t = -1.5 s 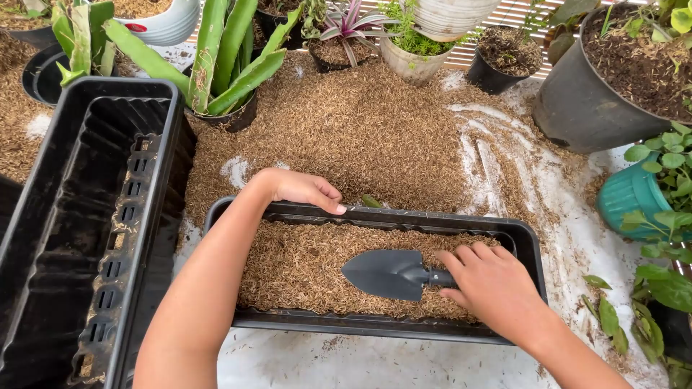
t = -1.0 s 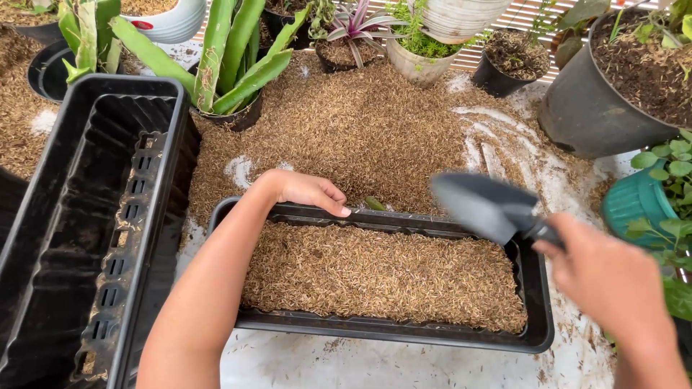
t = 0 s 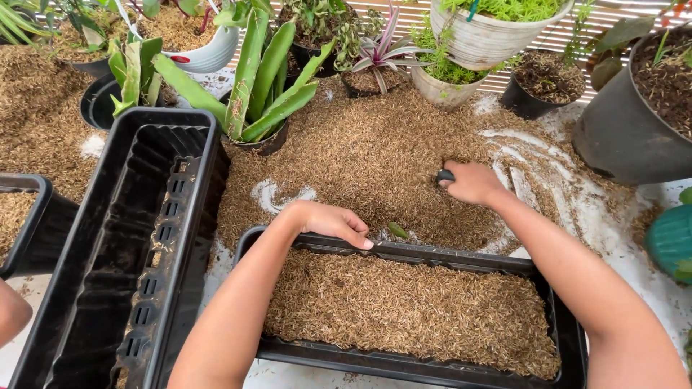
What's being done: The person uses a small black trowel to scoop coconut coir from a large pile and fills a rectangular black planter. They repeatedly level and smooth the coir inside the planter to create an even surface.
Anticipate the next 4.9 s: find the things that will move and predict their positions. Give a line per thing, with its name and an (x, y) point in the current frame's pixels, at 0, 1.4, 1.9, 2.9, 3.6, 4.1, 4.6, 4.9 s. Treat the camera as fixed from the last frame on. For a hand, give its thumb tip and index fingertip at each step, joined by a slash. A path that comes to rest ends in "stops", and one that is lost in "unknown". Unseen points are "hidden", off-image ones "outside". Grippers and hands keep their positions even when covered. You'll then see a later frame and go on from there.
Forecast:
small black trowel: (443, 176) (360, 272) (345, 296) (355, 329) (345, 328) (358, 323) (363, 289) (352, 300)
left hand: (371, 244)/(355, 243) (373, 244)/(363, 255) (372, 245)/(370, 251) (373, 244)/(359, 250) (373, 244)/(360, 251) (377, 246)/(358, 244) stops
right hand: (438, 183)/(445, 184) (414, 279)/(405, 268) (378, 325)/(355, 297) (396, 344)/(368, 331) (385, 343)/(357, 330) (394, 329)/(372, 324) (395, 310)/(375, 296) (386, 318)/(365, 306)

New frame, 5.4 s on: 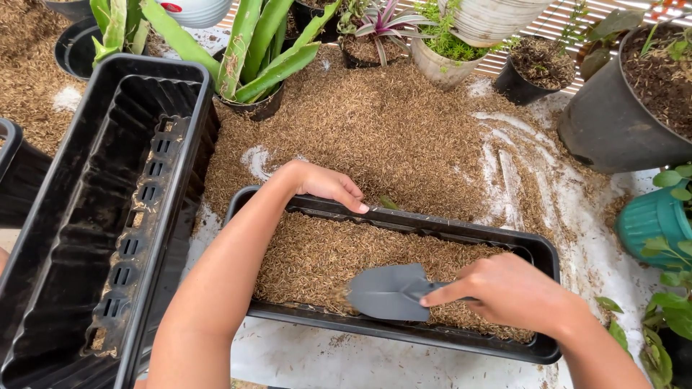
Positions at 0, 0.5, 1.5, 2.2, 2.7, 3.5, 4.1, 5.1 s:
small black trowel: (409, 293) (421, 263) (511, 221) (428, 161) (425, 153) (466, 242) (436, 287) (468, 286)
right hand: (475, 294)/(424, 304) (487, 276)/(436, 272) (549, 243)/(528, 227) (430, 172)/(441, 167) (423, 161)/(432, 165) (483, 270)/(494, 264) (465, 313)/(482, 303) (499, 311)/(515, 290)

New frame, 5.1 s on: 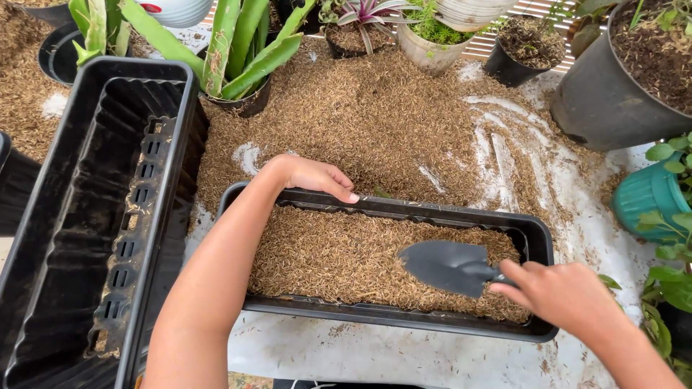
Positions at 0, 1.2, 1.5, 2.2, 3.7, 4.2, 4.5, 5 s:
small black trowel: (465, 270) (495, 269) (496, 274) (447, 285) (542, 233) (517, 141) (479, 113) (457, 137)
right hand: (495, 293)/(512, 272) (535, 292)/(544, 262) (530, 300)/(537, 271) (483, 299)/(487, 272) (577, 268)/(581, 246) (530, 160)/(540, 156) (480, 136)/(489, 129) (462, 157)/(464, 151)

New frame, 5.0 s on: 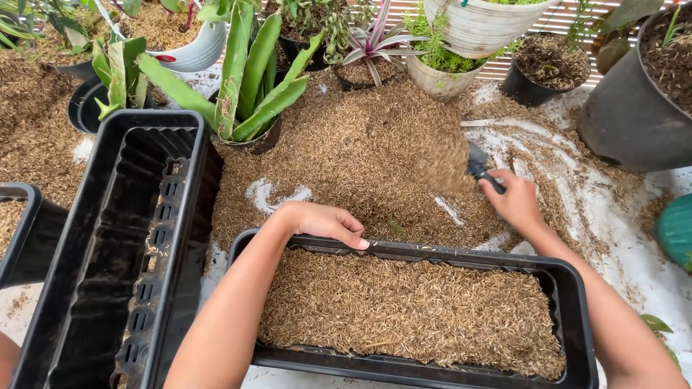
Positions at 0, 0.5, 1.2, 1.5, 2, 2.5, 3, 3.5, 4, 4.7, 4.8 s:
small black trowel: (475, 164) (455, 191) (523, 225) (542, 306) (565, 333) (562, 320) (494, 328) (484, 324) (582, 305) (652, 333) (640, 329)
left hand: (366, 242)/(347, 243) (367, 243)/(347, 242) (366, 246)/(340, 239) (365, 245)/(349, 251) (364, 245)/(362, 231) (364, 245)/(363, 235) (363, 246)/(362, 233) (363, 245)/(363, 241) (363, 246)/(359, 251) stops
right hand: (481, 185)/(483, 179) (462, 196)/(457, 189) (559, 238)/(544, 225) (586, 325)/(564, 307) outside/(619, 348) (624, 378)/(614, 330) (543, 363)/(541, 347) (475, 356)/(471, 289) (528, 324)/(590, 267) (588, 326)/(684, 302) (579, 329)/(667, 297)

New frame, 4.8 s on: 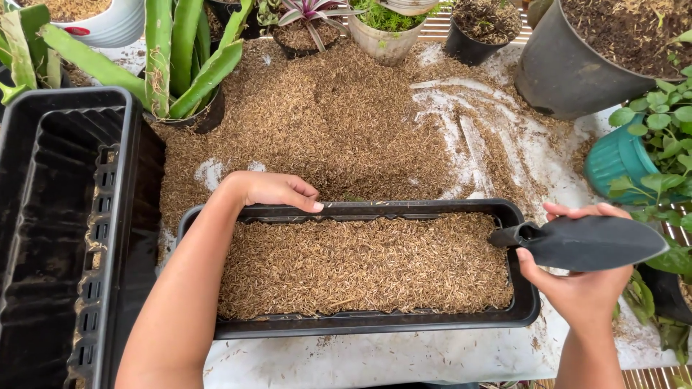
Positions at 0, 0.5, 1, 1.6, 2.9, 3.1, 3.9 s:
small black trowel: (571, 242) (586, 277) (600, 314) (585, 301) (545, 232) (531, 232) (571, 244)
right hand: (522, 253)/(590, 209) (538, 285)/(608, 241) (558, 326)/(619, 275) (542, 315)/(603, 269) (502, 244)/(561, 207) (493, 249)/(544, 206) (525, 246)/(601, 219)

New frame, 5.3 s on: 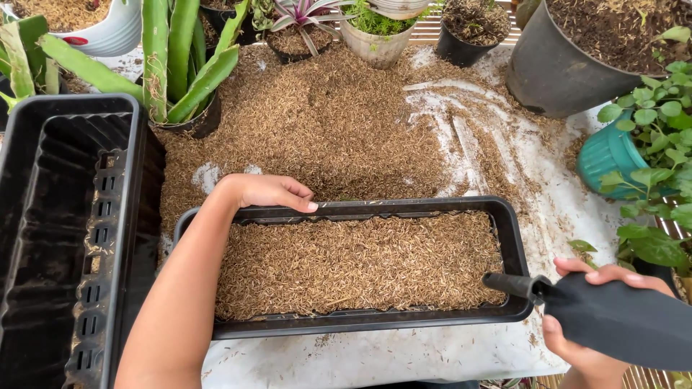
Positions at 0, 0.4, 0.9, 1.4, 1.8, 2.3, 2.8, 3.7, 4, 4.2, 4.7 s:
small black trowel: (595, 312) (567, 310) (549, 311) (530, 310) (565, 297) (549, 274) (535, 237) (535, 271) (545, 290) (549, 301) (530, 312)
right hand: (554, 319)/(621, 281) (528, 326)/(575, 277) (514, 332)/(551, 274) (499, 335)/(527, 271) (521, 308)/(583, 269) (501, 275)/(573, 246) (492, 245)/(552, 213) (492, 285)/(546, 239) (504, 304)/(560, 256) (504, 317)/(558, 268) (495, 335)/(529, 272)

